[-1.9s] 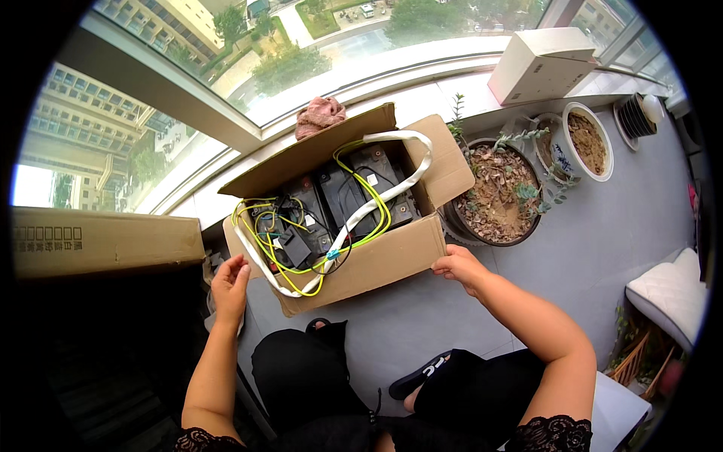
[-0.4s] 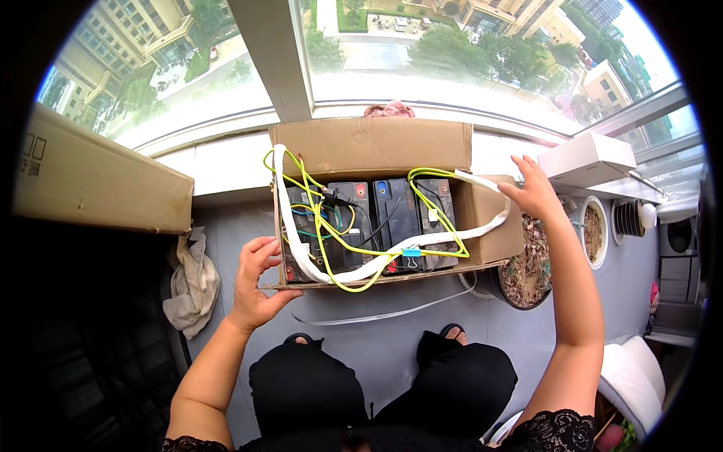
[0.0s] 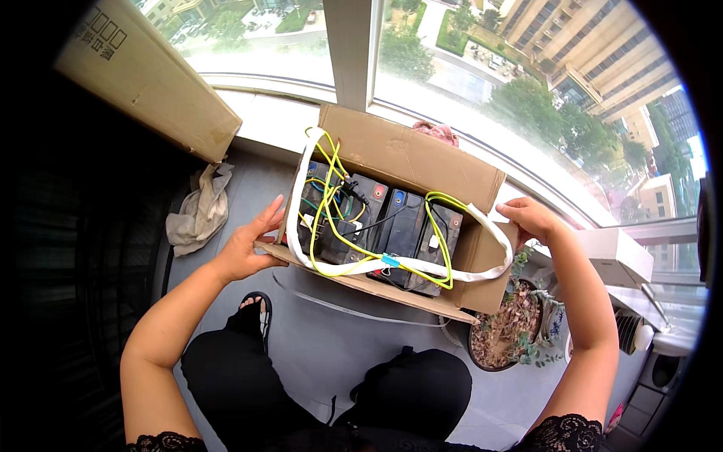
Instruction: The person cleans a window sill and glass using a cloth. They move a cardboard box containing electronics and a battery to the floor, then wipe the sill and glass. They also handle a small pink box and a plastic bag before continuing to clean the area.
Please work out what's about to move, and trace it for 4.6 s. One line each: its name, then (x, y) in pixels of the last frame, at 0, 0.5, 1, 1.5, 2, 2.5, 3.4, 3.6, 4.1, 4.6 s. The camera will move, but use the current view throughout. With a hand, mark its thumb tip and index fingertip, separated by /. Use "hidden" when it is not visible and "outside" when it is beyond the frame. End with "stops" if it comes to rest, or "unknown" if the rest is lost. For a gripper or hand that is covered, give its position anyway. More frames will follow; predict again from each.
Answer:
open cardboard box with batteries and cables: (386, 224) (379, 218) (382, 218) (383, 220) (380, 222) (384, 227) (333, 273) (321, 282) (301, 300) (305, 304)
left hand: (285, 265)/(282, 199) (295, 258)/(290, 212) (296, 266)/(304, 254) (293, 270)/(296, 255) (287, 183)/(296, 172) (329, 167)/(328, 153) (259, 276)/(251, 251) (240, 322)/(228, 288) (251, 351)/(232, 328) (265, 340)/(252, 320)
right hand: (498, 206)/(496, 216) (492, 193)/(475, 199) (501, 196)/(481, 193) (495, 197)/(476, 196) (501, 206)/(486, 202) (494, 210)/(469, 205) (420, 207)/(417, 198) (366, 210)/(375, 197) (312, 226)/(327, 203) (326, 218)/(333, 201)

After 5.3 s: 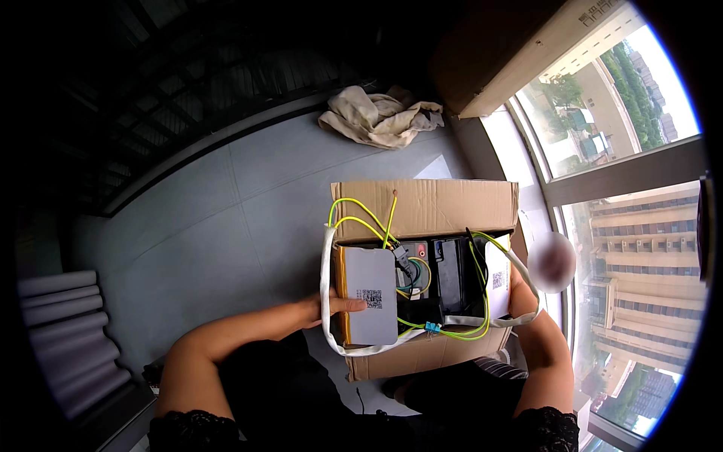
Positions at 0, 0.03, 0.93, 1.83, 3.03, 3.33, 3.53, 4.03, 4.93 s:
open cardboard box with batteries and cables: (424, 280) (423, 281) (282, 244) (230, 252) (176, 267) (141, 270) (131, 270) (123, 268) (122, 269)
left hand: (366, 307)/(372, 297) (366, 308)/(371, 297) (225, 269)/(234, 250) (215, 339)/(149, 318) (173, 340)/(123, 339) (180, 338)/(146, 334) (168, 324)/(141, 326) (161, 289)/(138, 315) (166, 279)/(148, 309)
right hand: (498, 239)/(481, 236) (498, 240)/(480, 236) (370, 189)/(343, 193) (336, 238)/(324, 235) (202, 254)/(232, 218) (159, 261)/(185, 227) (141, 264)/(166, 235) (167, 253)/(176, 235) (196, 188)/(209, 174)

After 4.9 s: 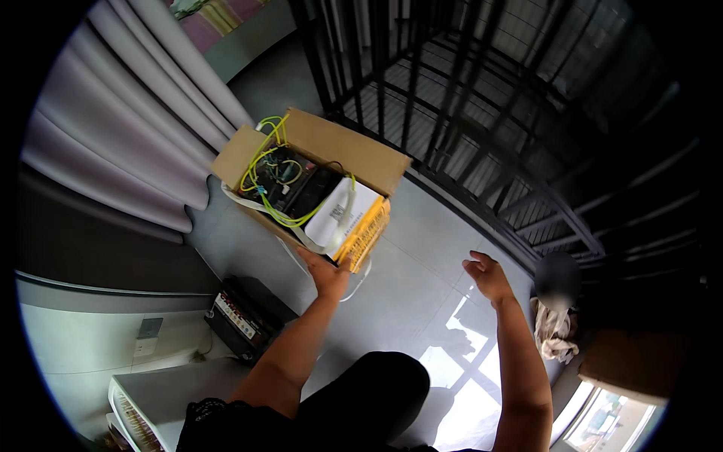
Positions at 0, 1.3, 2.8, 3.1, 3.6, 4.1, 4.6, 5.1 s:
white plastic packing strap: (534, 420) (534, 420) (578, 423) (595, 375) (557, 254) (297, 170) (358, 193) (556, 430)
left hand: (347, 257)/(299, 249) (331, 246)/(311, 231) (554, 434)/(575, 380) (566, 338)/(548, 294) (463, 298)/(486, 287) (293, 144)/(296, 144) (390, 184)/(366, 161) (545, 438)/(553, 427)
right hand: (464, 263)/(471, 255) (355, 224)/(379, 200) (562, 448)/(563, 445) (600, 428)/(606, 426) (588, 301)/(577, 297) (480, 325)/(487, 294) (525, 421)/(531, 402) outside

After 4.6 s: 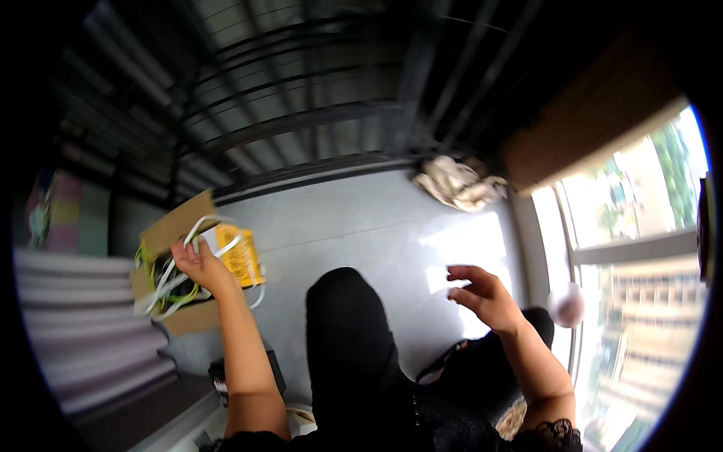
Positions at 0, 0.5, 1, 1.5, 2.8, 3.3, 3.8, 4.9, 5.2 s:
white plastic packing strap: (192, 260) (449, 291) hidden hidden hidden hidden hidden hidden hidden
pink cleaning cloth: (567, 307) (574, 308) (551, 239) (561, 355) (559, 290) (553, 372) (551, 377) (541, 232) (550, 307)
left hand: (199, 238)/(181, 239) (527, 274)/(528, 258) (533, 260)/(536, 246) (534, 264)/(541, 244) (527, 271)/(543, 258) (529, 272)/(542, 259) (529, 274)/(546, 260) (500, 231)/(506, 229) (485, 234)/(492, 231)
right hand: (450, 292)/(447, 270) (559, 305)/(573, 301) (534, 246)/(544, 231) (554, 350)/(563, 356) (539, 293)/(554, 288) (546, 362)/(549, 373) (550, 368)/(547, 382) (522, 236)/(535, 226) (538, 304)/(552, 305)

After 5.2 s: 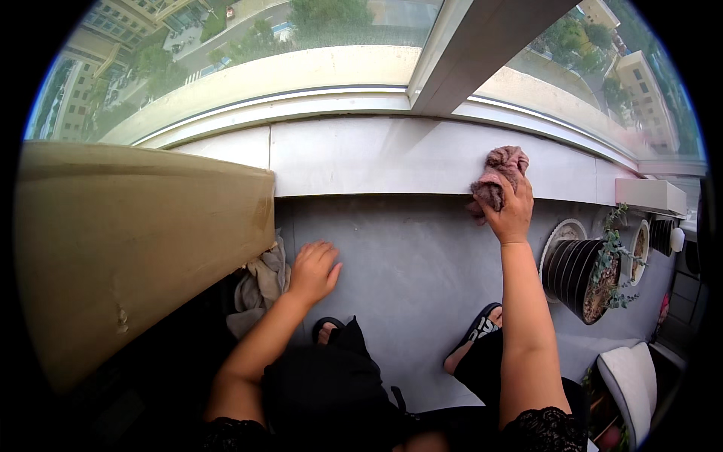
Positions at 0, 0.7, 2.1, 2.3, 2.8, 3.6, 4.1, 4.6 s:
pink cleaning cloth: (499, 181) (447, 218) (325, 286) (423, 234) (359, 237) (415, 243) (521, 260) (499, 272)
crumpled beige cloth: (260, 288) (278, 330) (264, 300) stops
left hand: (338, 268)/(336, 253) (297, 345)/(290, 325) (273, 304)/(255, 280) (271, 311)/(254, 287) (274, 310)/(254, 287) (305, 289)/(293, 261) (308, 288)/(304, 260) (305, 295)/(299, 267)
right hand: (483, 195)/(498, 173) (430, 228)/(443, 220) (343, 299)/(334, 284) (423, 248)/(424, 229) (345, 263)/(342, 245) (407, 261)/(409, 239) (517, 269)/(524, 254) (491, 294)/(496, 281)

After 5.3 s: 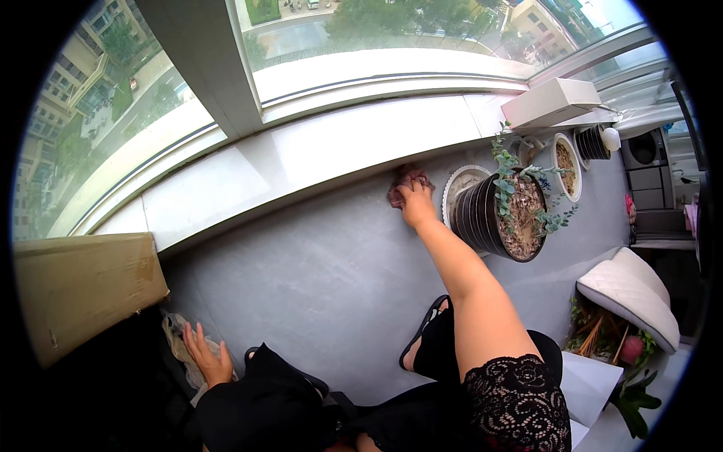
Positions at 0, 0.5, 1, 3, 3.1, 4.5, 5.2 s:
pink cleaning cloth: (409, 188) (367, 153) (470, 117) (586, 100) (580, 101) hidden (596, 98)
white and pink box: (550, 104) (550, 104) (550, 104) (572, 102) (572, 101) (583, 89) (607, 85)
left hand: (219, 346)/(198, 326) (241, 264)/(237, 230) (275, 197)/(281, 174) (549, 119)/(544, 89) (550, 118)/(547, 90) (548, 72)/(529, 35) (583, 72)/(563, 46)
right hand: (402, 206)/(396, 192) (371, 182)/(355, 166) (454, 123)/(460, 114) (576, 105)/(572, 95) (570, 107)/(566, 95) (614, 119)/(610, 109) (578, 96)/(587, 83)

